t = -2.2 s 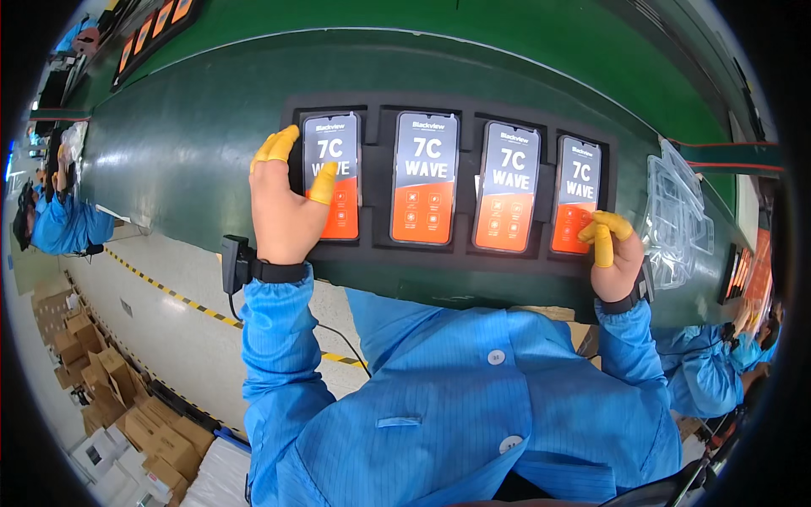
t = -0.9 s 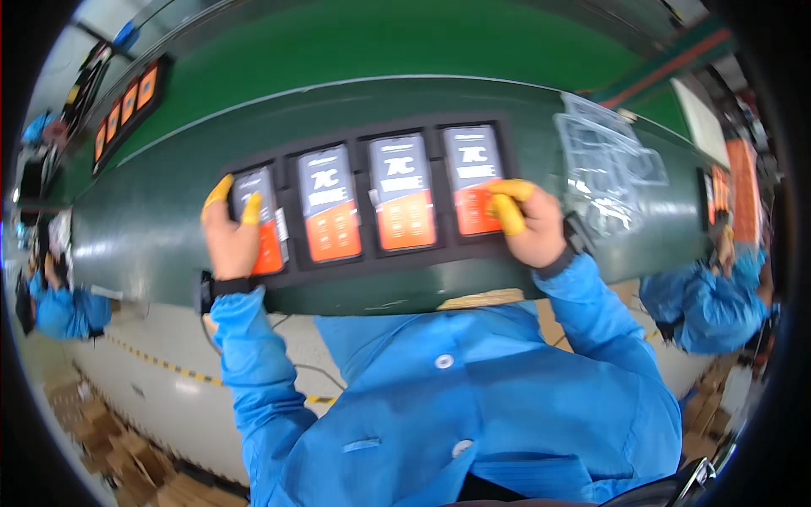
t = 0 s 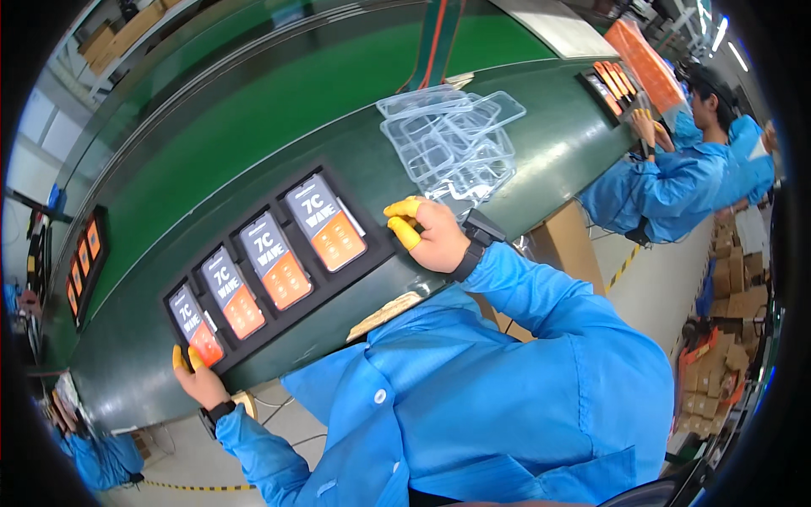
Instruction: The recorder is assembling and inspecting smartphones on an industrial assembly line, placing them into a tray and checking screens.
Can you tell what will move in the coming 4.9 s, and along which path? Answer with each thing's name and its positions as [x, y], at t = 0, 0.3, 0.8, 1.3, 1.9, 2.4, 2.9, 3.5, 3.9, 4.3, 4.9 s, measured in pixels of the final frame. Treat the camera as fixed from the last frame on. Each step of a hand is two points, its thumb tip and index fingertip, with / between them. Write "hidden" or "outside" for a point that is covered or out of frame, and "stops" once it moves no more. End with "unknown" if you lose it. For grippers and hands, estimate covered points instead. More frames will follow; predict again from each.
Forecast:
left hand: [188, 352]/[177, 347] [195, 358]/[183, 351] [155, 439]/[122, 419] outside outside/[177, 499] outside [218, 494]/[212, 499] [197, 418]/[168, 394] outside [292, 503]/[296, 497] outside
right hand: [394, 224]/[388, 216] [358, 247]/[352, 241] [355, 259]/[351, 255] [351, 261]/[343, 257] [352, 269]/[344, 266] [353, 268]/[346, 265] [348, 272]/[339, 269] stops

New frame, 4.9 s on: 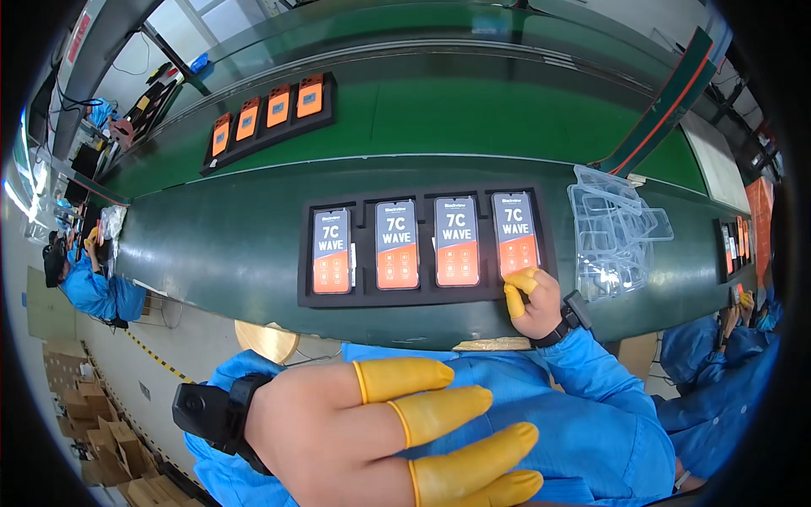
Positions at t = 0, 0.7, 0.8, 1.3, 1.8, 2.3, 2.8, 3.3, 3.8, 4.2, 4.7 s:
black foam tray of orange phones: [266, 118] [266, 118] [266, 118] [266, 118] [266, 118] [266, 118] [266, 118] [266, 118] [346, 92] [351, 89] [376, 120]
orange smartphone: [309, 96] [309, 96] [309, 96] [309, 96] [309, 96] [309, 96] [309, 96] [309, 96] [398, 71] [406, 65] [449, 93]
orange smartphone: [278, 108] [278, 108] [278, 108] [278, 108] [278, 108] [278, 108] [278, 108] [278, 108] [361, 76] [367, 71] [403, 99]
left hand: [481, 457]/[515, 461] [492, 453]/[533, 445] [501, 467]/[540, 462] [453, 361]/[484, 342] [467, 360]/[498, 342] [443, 351]/[457, 328] [399, 313]/[403, 294] [299, 154]/[312, 149] [317, 126]/[320, 130] [316, 107]/[322, 123] [327, 136]/[337, 135]
right hand: [509, 287]/[510, 280] [507, 290]/[507, 283] [506, 288]/[508, 281] [486, 288]/[490, 281] [494, 286]/[498, 280] [499, 287]/[502, 279] [508, 288]/[508, 278] [553, 310]/[554, 301] [553, 311]/[553, 304] [551, 311]/[552, 302] [549, 307]/[552, 296]

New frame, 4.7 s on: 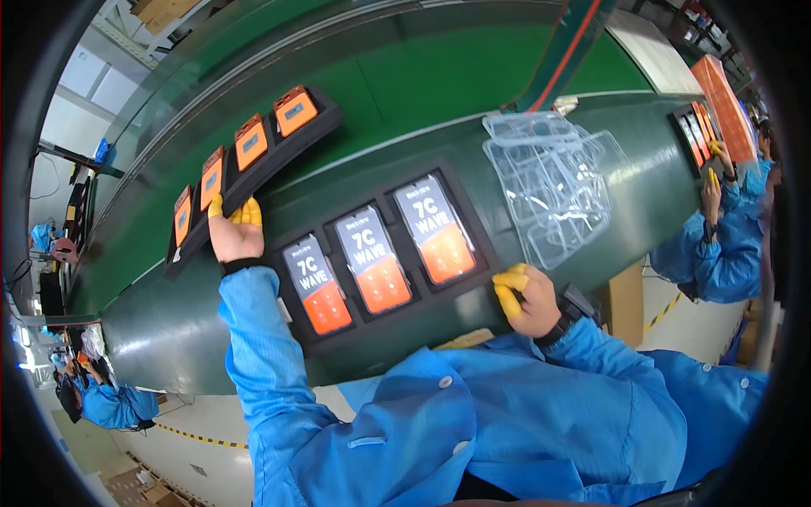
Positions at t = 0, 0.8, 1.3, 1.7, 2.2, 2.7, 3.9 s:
black foam tray of orange phones: [241, 171] [338, 270] [347, 270] [346, 260] stops
orange smartphone: [294, 112] [420, 207] [440, 222] [435, 210] [435, 210] [435, 210] [427, 203]
orange smartphone: [251, 142] [350, 236] [366, 245] [363, 234] stops
clear phone case: hidden hidden hidden hidden [545, 136] [550, 206] [366, 339]
left hand: [215, 197]/[224, 190] [324, 332]/[340, 316] [335, 343]/[349, 327] [322, 331]/[352, 340] [362, 357]/[374, 355] [416, 371]/[407, 349] [333, 366]/[340, 340]
right hand: [502, 288]/[500, 280] [497, 287]/[494, 278] [504, 281]/[512, 255] [500, 281]/[505, 259] [547, 216]/[544, 201] [561, 247]/[575, 237] [420, 232]/[431, 197]

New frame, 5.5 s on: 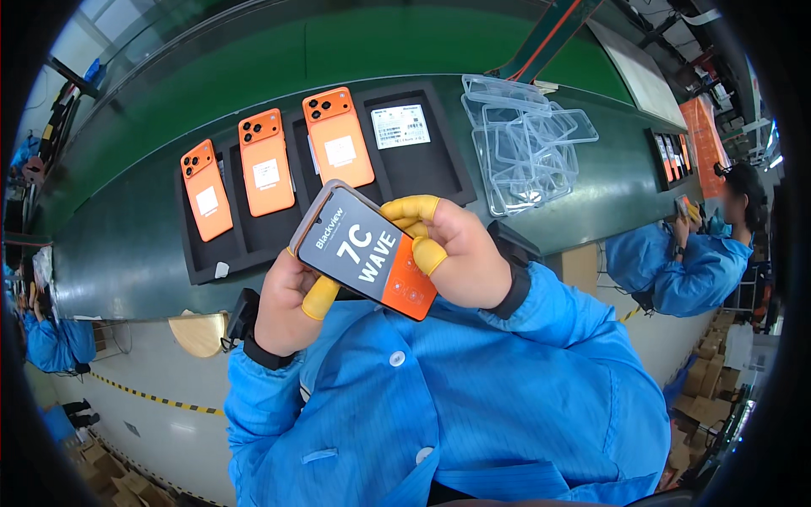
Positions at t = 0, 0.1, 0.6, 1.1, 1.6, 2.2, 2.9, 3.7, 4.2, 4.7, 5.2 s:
orange smartphone: [370, 252] [370, 254] [358, 266] [370, 297] [365, 283] [366, 282] [324, 259] [315, 255] [315, 256] [325, 255] [333, 241]
clear phone case: [355, 241] [357, 243] [354, 260] [367, 290] [365, 278] [365, 278] [324, 258] [315, 255] [315, 255] [326, 255] [333, 241]
left hand: [340, 280]/[331, 235] [345, 290]/[337, 238] [330, 284]/[332, 256] [336, 291]/[353, 262] [323, 262]/[351, 239] [351, 270]/[370, 247] [262, 232]/[297, 219] [343, 287]/[355, 264] [356, 315]/[365, 285] [377, 321]/[387, 301] [383, 324]/[388, 318]
right hand: [419, 250]/[382, 215] [418, 253]/[383, 218] [409, 262]/[383, 231] [363, 265]/[341, 251] [366, 249]/[349, 231] [372, 231]/[348, 217] [376, 275]/[361, 280] [372, 281]/[368, 295] [373, 280]/[369, 297] [384, 279]/[375, 300] [389, 277]/[380, 296]

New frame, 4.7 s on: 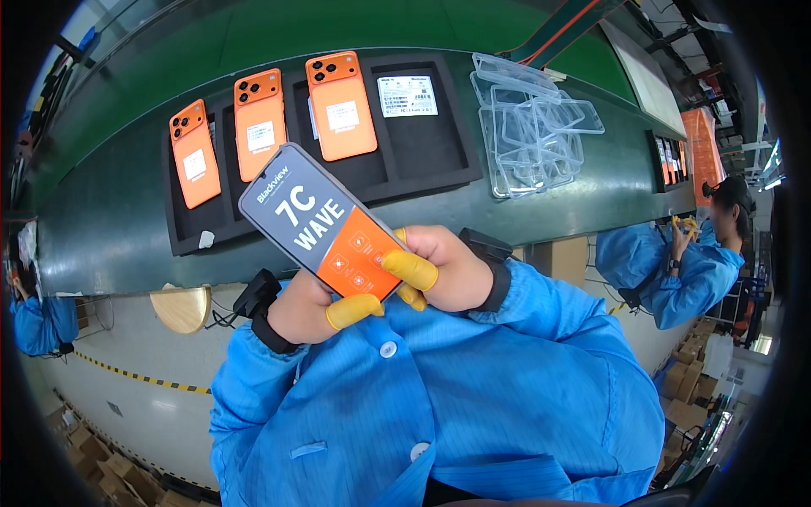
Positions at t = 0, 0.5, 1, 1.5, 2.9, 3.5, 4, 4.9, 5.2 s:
orange smartphone: [322, 226] [331, 211] [355, 194] [431, 136] [420, 110] stops
orange smartphone: [341, 106] [341, 106] [341, 106] [341, 106] [341, 106] [341, 106] [341, 106] [338, 97] [363, 75]
clear phone case: [322, 226] [331, 211] [355, 194] [431, 136] [420, 110] stops
clear phone case: hidden hidden hidden hidden [517, 72] [519, 37] [333, 197] [264, 262] [252, 268]
left hand: [375, 300]/[386, 278] [380, 304]/[385, 297] [371, 275]/[391, 275] [375, 232]/[394, 238] [326, 249]/[342, 249] [314, 248]/[330, 242] [310, 235]/[333, 204] [218, 283]/[252, 261] [213, 289]/[243, 268]
right hand: [387, 254]/[374, 277] [392, 252]/[379, 273] [402, 249]/[389, 259] [458, 164]/[453, 185] [498, 93]/[503, 76] [516, 64]/[525, 57] [349, 257]/[343, 235] [323, 130]/[345, 103] [365, 103]/[375, 83]

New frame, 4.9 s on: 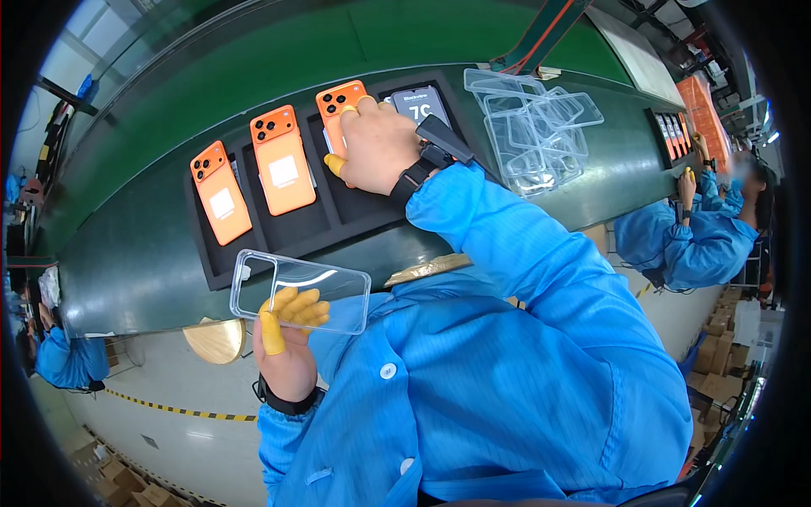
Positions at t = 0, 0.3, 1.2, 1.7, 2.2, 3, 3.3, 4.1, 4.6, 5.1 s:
orange smartphone: [348, 127] [369, 103] [366, 253] [365, 260] [366, 272] [384, 276] [387, 283] [385, 289] [392, 285] [378, 270]
clear phone case: [300, 292] [289, 298] [347, 240] [349, 252] [357, 266] [378, 271] [382, 278] [381, 284] [390, 281] [377, 269]
left hand: [259, 315]/[288, 291] [254, 321]/[280, 298] [349, 286]/[344, 250] [356, 300]/[350, 262] [360, 316]/[355, 277] [365, 294]/[379, 274] [358, 293]/[373, 276] [339, 275]/[353, 260] [343, 264]/[352, 262] [364, 286]/[371, 263]
right hand: [338, 161]/[356, 131] [376, 131]/[381, 109] [413, 241]/[380, 226] [410, 246]/[379, 233] [407, 257]/[378, 245] [419, 278]/[438, 260] [418, 264]/[433, 246] [399, 270]/[390, 265] [410, 271]/[399, 262] [407, 257]/[397, 253]

